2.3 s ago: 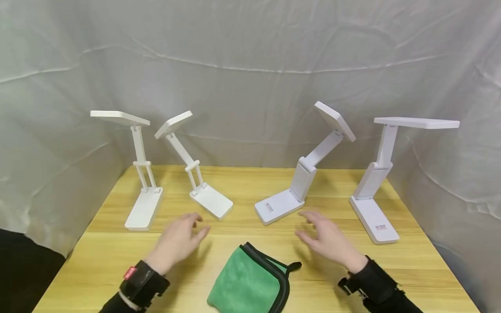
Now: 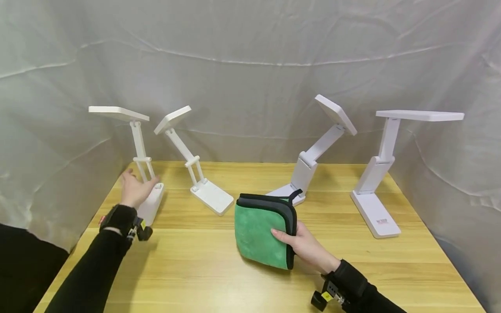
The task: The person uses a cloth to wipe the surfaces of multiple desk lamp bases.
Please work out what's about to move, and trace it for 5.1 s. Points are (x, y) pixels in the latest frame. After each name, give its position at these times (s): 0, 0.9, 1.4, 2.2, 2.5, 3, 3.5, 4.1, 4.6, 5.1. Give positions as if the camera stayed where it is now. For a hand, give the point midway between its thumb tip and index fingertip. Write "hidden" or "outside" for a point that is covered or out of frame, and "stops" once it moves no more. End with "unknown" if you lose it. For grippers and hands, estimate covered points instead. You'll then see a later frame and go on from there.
green cloth with black trim: (265, 230) (274, 234) (280, 212) (248, 252) (244, 246) (249, 248) (255, 249) (254, 250) (247, 244) (245, 235)
white folding desk lamp: (142, 158) (148, 182) (176, 207) (205, 212) (212, 207) stops
left hand: (147, 172) (165, 194) (196, 214) (225, 227) (231, 224) stops
right hand: (272, 225) (282, 224) (287, 224) (259, 264) (248, 255) (254, 258) (261, 262) (260, 263) (251, 258) (249, 247)

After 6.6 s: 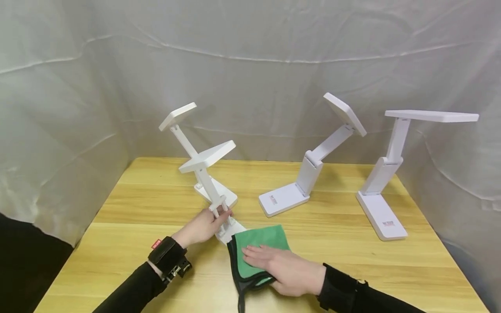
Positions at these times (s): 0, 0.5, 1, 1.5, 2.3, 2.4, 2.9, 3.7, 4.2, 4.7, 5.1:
green cloth with black trim: (257, 251) (250, 251) (247, 242) (264, 245) (256, 240) (252, 236) (255, 240) (254, 240) (257, 243) (268, 259) (258, 242)
left hand: (232, 213) (232, 215) (233, 218) (231, 227) stops
right hand: (258, 267) (254, 270) (245, 258) (255, 246) (249, 231) (246, 228) (248, 230) (246, 234) (250, 235) (258, 249) (249, 236)

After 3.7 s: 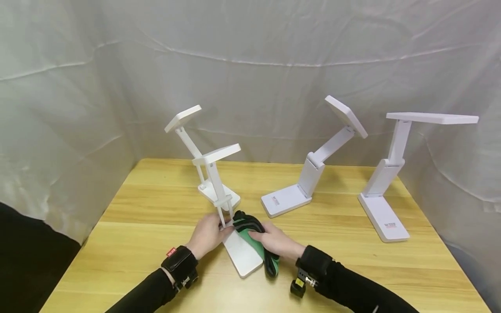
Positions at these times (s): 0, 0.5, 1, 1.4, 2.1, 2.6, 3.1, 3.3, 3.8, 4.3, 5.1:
green cloth with black trim: (256, 240) (260, 243) (270, 259) (260, 241) (273, 248) (292, 249) (281, 254) (280, 254) (279, 254) (278, 257) (280, 239)
left hand: (233, 226) (235, 226) (235, 226) (235, 226) (236, 224) (240, 228) (239, 235) stops
right hand: (249, 233) (252, 235) (261, 249) (252, 236) (265, 240) (285, 238) (278, 244) (278, 241) (278, 241) (276, 243) (276, 232)

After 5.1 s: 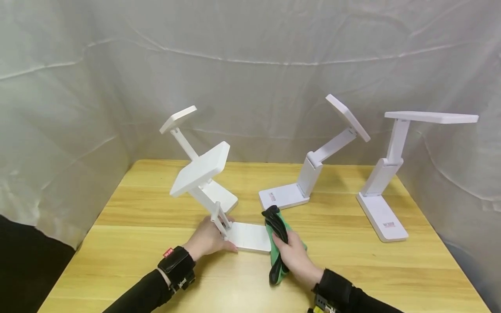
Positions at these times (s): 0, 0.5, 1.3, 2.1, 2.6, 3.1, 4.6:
green cloth with black trim: (278, 241) (278, 235) (267, 243) (262, 235) (266, 241) (260, 247) (268, 239)
right hand: (274, 233) (269, 231) (268, 259) (260, 249) (267, 257) (261, 263) (268, 252)

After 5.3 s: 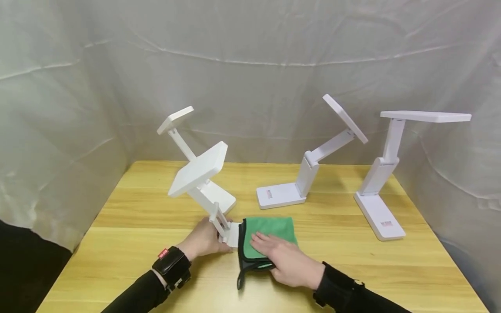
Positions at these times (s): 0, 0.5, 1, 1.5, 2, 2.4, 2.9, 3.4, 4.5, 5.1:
green cloth with black trim: (265, 238) (258, 258) (247, 250) (246, 249) (251, 250) (248, 246) (247, 244) (263, 243) (260, 236) (259, 236)
right hand: (263, 256) (254, 259) (246, 239) (243, 239) (249, 240) (242, 239) (239, 235) (252, 238) (243, 243) (245, 240)

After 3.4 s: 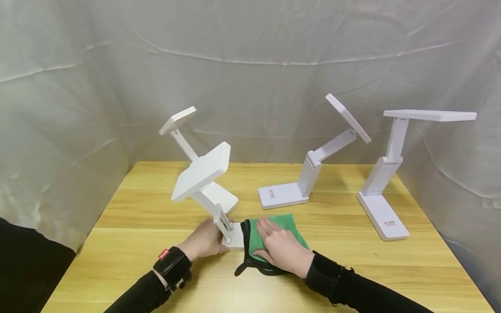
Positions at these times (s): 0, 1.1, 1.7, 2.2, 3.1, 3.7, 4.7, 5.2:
green cloth with black trim: (265, 243) (262, 236) (262, 236) (270, 243) (279, 250) (276, 248) (277, 238) (279, 237)
right hand: (255, 238) (245, 243) (248, 241) (259, 238) (273, 237) (272, 237) (269, 233) (270, 239)

